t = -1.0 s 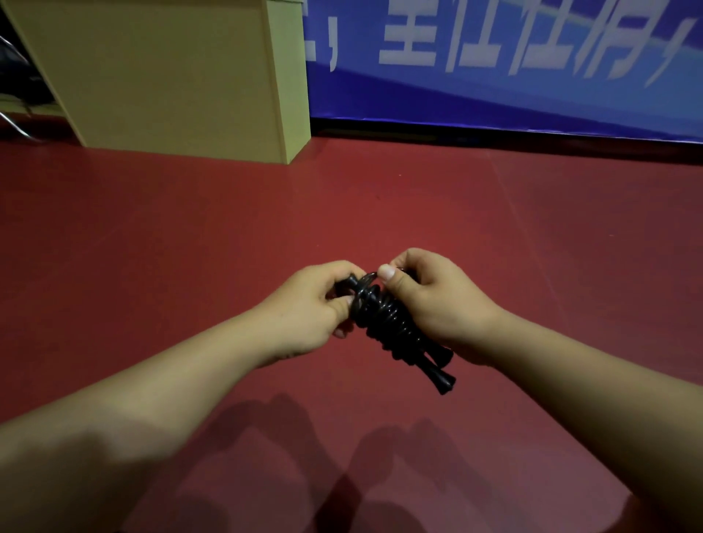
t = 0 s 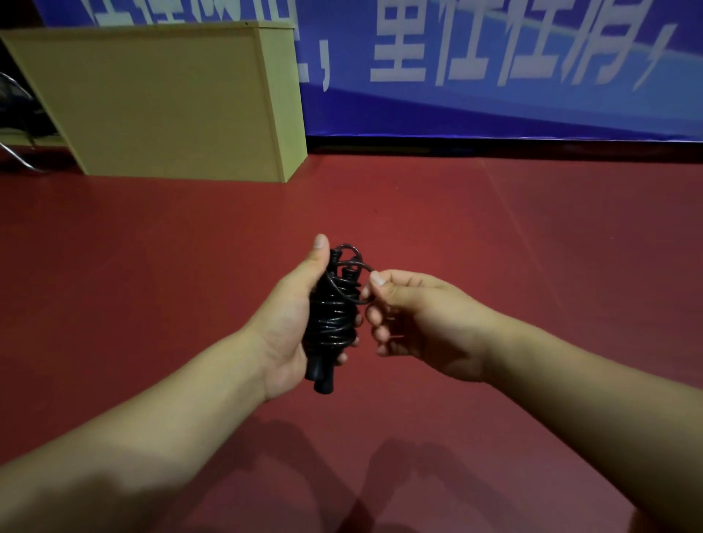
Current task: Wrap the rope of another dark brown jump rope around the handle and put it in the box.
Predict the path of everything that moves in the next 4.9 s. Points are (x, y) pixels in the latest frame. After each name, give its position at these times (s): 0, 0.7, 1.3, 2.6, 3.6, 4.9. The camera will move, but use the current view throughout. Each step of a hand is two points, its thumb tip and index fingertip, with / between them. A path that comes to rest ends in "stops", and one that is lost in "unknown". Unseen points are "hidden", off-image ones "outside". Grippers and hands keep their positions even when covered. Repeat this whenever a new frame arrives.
dark brown jump rope: (332, 319) (339, 317) (349, 334) (359, 336) (354, 309) outside
left hand: (328, 236)/(372, 291) (349, 246)/(373, 291) (367, 288)/(380, 308) (396, 295)/(391, 318) (388, 293)/(366, 317) outside
right hand: (364, 277)/(364, 297) (374, 279)/(374, 272) (390, 281)/(383, 265) (386, 269)/(402, 285) (386, 264)/(399, 286) outside

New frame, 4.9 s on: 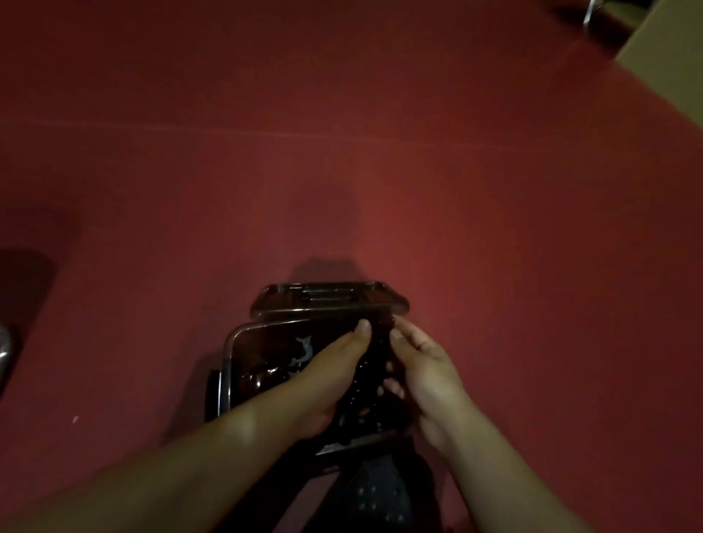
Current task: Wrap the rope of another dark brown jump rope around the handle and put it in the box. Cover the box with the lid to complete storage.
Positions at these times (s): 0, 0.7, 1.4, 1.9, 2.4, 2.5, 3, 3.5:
smoky transparent box lid: (330, 298) (330, 298) (322, 298) (325, 359) (316, 372) (317, 372) (318, 377) (316, 379)
left hand: (371, 320)/(396, 340) (315, 332)/(315, 319) (289, 287)/(269, 301) (288, 403)/(257, 378) (248, 402)/(218, 393) (249, 404)/(221, 400) (265, 365)/(210, 354) (257, 365)/(234, 367)
right hand: (388, 332)/(382, 313) (366, 359)/(369, 344) (371, 290)/(382, 292) (383, 345)/(406, 349) (375, 363)/(402, 349) (376, 363)/(402, 352) (370, 350)/(403, 344) (369, 349)/(396, 362)

